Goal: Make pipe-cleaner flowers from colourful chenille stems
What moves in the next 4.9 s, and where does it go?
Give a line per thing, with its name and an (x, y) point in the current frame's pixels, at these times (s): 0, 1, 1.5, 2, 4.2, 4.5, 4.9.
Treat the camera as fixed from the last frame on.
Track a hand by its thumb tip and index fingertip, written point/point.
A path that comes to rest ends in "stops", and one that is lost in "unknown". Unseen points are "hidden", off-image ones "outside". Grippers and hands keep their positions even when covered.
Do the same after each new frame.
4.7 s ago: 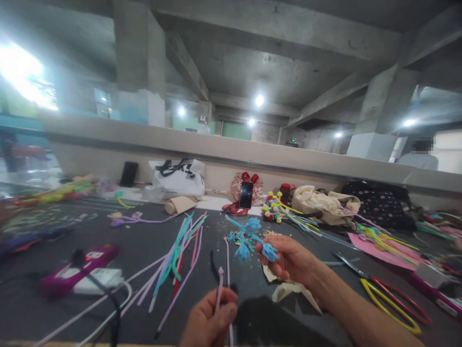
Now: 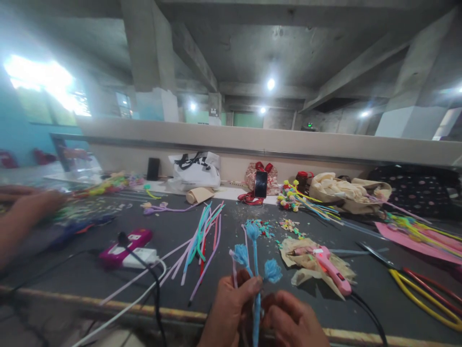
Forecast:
blue pipe-cleaner flower: (256, 275) (275, 272) (261, 257) (262, 256) (303, 207) stops
lilac pipe cleaner with curled tip: (236, 292) (249, 305) (246, 306) (244, 302) (295, 311) (285, 316) (281, 319)
left hand: (262, 277)/(262, 286) (273, 296)/(277, 312) (268, 289)/(270, 302) (270, 292)/(265, 305) unknown
right hand: (270, 309)/(263, 317) (285, 251)/(294, 264) (289, 288)/(288, 307) (263, 324)/(263, 342) (295, 308)/(291, 322) (288, 303)/(284, 308) (289, 295)/(284, 293)

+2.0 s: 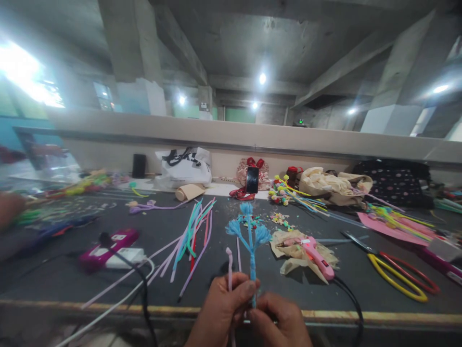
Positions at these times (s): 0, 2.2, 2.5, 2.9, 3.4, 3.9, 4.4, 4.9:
blue pipe-cleaner flower: (252, 250) (292, 200) stops
lilac pipe cleaner with curled tip: (231, 294) (282, 298) (272, 303) (267, 306) (273, 312) (254, 291) (245, 278) (235, 280)
lilac pipe cleaner: (200, 255) (200, 255) (200, 255) (200, 255) (200, 255) (200, 255) (200, 255) (205, 237)
right hand: (252, 313)/(251, 330) (281, 295)/(277, 308) (275, 292)/(272, 296) (276, 284)/(272, 282) (281, 279)/(279, 286) (271, 259)/(265, 260) (241, 225)/(245, 233) (208, 229)/(211, 224)

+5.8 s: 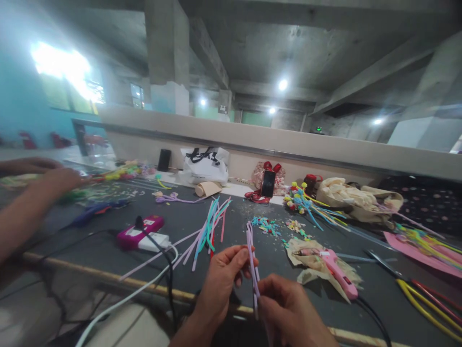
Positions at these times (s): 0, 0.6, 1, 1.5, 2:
lilac pipe cleaner: (254, 275) (258, 267) (278, 295) (277, 299) (281, 294)
left hand: (249, 249)/(253, 251) (259, 274)/(260, 283) (273, 303)/(275, 309) (281, 300)/(280, 312) (288, 303)/(282, 309)
right hand: (263, 307)/(256, 306) (273, 278)/(260, 269) (292, 297)/(288, 303) (290, 310)/(282, 313) (289, 307)/(283, 306)

